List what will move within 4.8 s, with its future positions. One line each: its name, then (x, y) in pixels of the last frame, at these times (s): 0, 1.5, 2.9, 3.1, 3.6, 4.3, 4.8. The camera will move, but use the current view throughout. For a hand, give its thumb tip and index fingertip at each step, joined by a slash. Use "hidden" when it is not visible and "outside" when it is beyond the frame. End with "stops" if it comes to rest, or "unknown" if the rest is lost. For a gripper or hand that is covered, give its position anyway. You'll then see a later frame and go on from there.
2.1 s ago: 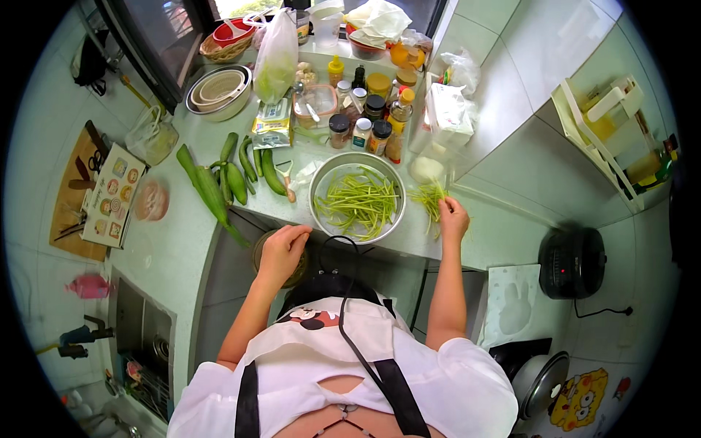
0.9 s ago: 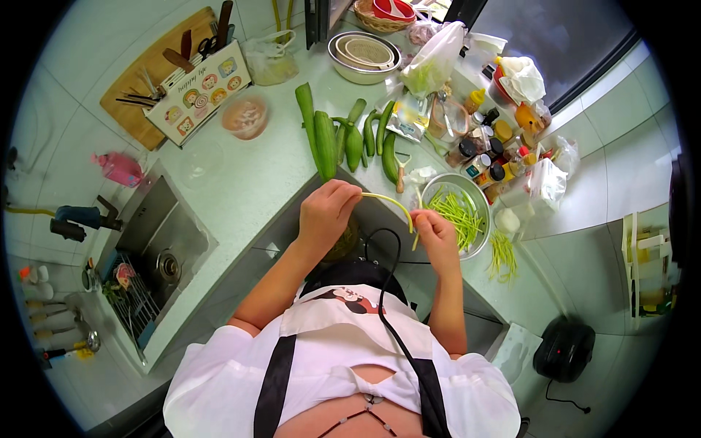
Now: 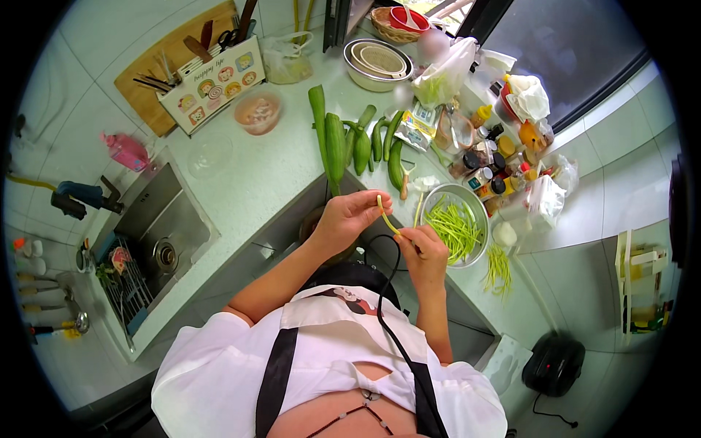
bunch of thin green vegetable stems: (390, 224) (393, 230) (438, 226) (434, 235) (426, 233) (409, 222) (413, 221)
left hand: (379, 210)/(386, 198) (385, 218)/(387, 215) (364, 235)/(365, 229) (389, 233)/(389, 229) (397, 229)/(397, 223) (387, 216)/(384, 216) (386, 227)/(386, 224)
right hand: (398, 238)/(403, 233) (397, 238)/(402, 233) (442, 223)/(431, 221) (440, 227)/(431, 223) (416, 228)/(411, 217) (410, 223)/(407, 212) (421, 214)/(423, 218)

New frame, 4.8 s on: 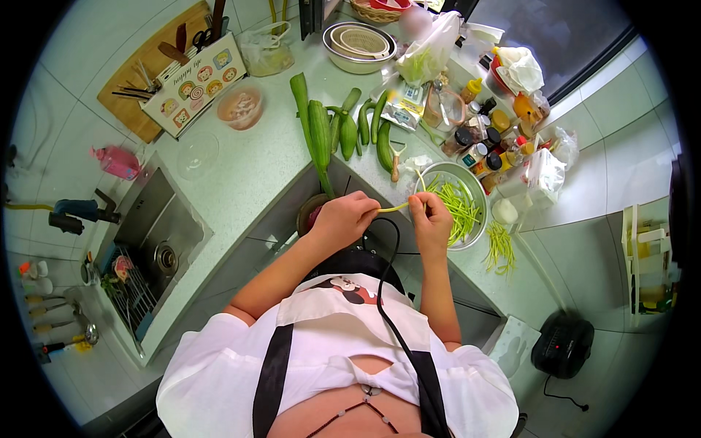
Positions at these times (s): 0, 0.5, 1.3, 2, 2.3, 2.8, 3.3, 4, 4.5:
bunch of thin green vegetable stems: (403, 205) (402, 206) (376, 203) (384, 210) (385, 209) (383, 210) (421, 206) (439, 210) (397, 205)
left hand: (375, 213)/(375, 209) (376, 219)/(375, 213) (360, 190)/(361, 188) (372, 200)/(370, 194) (370, 204)/(373, 197) (366, 202)/(373, 198) (371, 225)/(371, 222) (351, 209)/(347, 201) (376, 198)/(378, 180)
right hand: (411, 197)/(413, 200) (409, 195)/(407, 203) (379, 213)/(387, 212) (386, 213)/(395, 213) (389, 215)/(395, 213) (389, 218)/(395, 216) (405, 205)/(410, 206) (442, 213)/(437, 205) (404, 221)/(394, 213)

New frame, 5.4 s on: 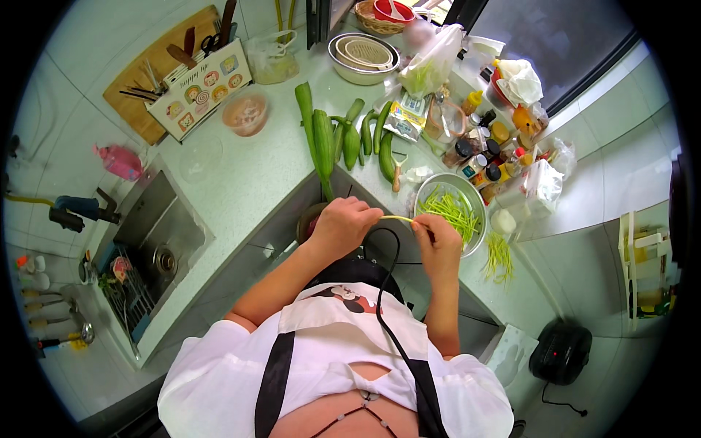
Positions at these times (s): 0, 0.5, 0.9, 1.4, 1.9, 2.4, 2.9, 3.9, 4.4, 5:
bunch of thin green vegetable stems: (401, 218) (380, 226) (385, 229) (390, 221) (425, 218) (425, 209) (406, 214) (384, 215) stops
left hand: (374, 221)/(378, 213) (367, 209)/(371, 206) (378, 214)/(377, 211) (378, 213)/(385, 205) (379, 231)/(384, 225) (365, 228)/(365, 222) (386, 224)/(387, 219) (372, 206)/(377, 202) (381, 217)/(386, 200) (381, 216)/(383, 194)
right hand: (414, 226)/(417, 222) (387, 237)/(392, 237) (392, 235)/(395, 233) (394, 228)/(398, 227) (414, 214)/(416, 213) (424, 212)/(420, 209) (410, 215)/(409, 209) (391, 228)/(394, 224) (393, 227)/(397, 223) (395, 226)/(401, 222)

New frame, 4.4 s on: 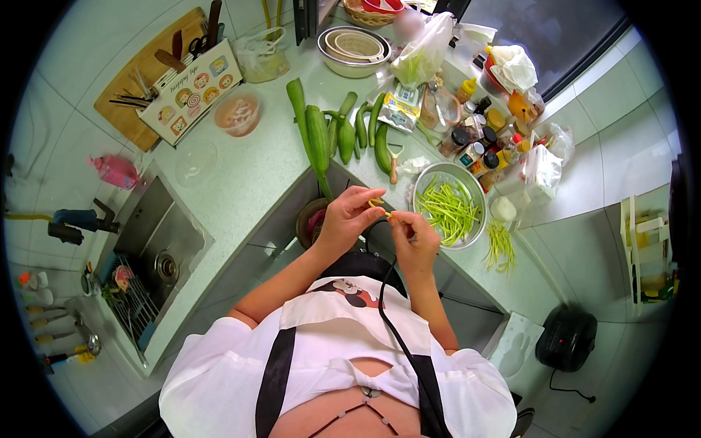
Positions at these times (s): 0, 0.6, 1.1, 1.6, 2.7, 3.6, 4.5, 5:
bunch of thin green vegetable stems: (384, 211) (388, 208) (388, 208) (386, 215) (389, 211) (444, 227) hidden hidden
left hand: (380, 211)/(384, 193) (379, 209)/(381, 187) (382, 209)/(385, 193) (381, 205)/(377, 209) (386, 224)/(384, 221) (348, 222)/(347, 215) (396, 220)/(392, 214) (403, 231)/(399, 225)
right hand: (392, 220)/(397, 216) (395, 219)/(400, 215) (393, 218)/(398, 214) (391, 221)/(397, 218) (400, 218)/(405, 216) (438, 228)/(434, 230) (466, 273)/(471, 269) (477, 255)/(479, 250)

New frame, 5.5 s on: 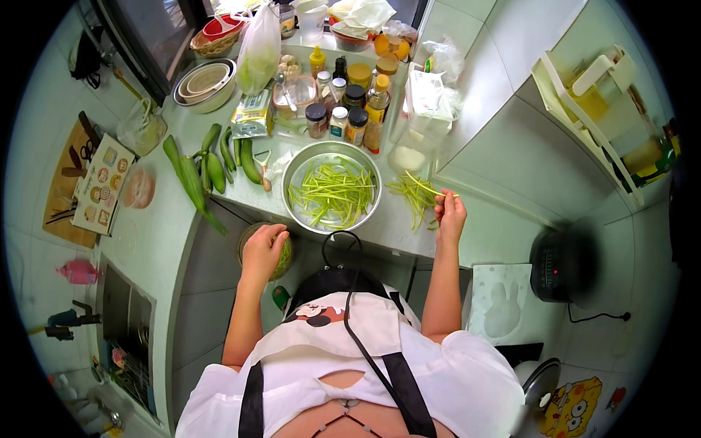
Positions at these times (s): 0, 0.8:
thin green vegetable stem: (428, 188) (289, 220)
left hand: (285, 233)/(283, 228) (247, 238)/(247, 227)
right hand: (449, 191)/(441, 191) (315, 200)/(308, 206)

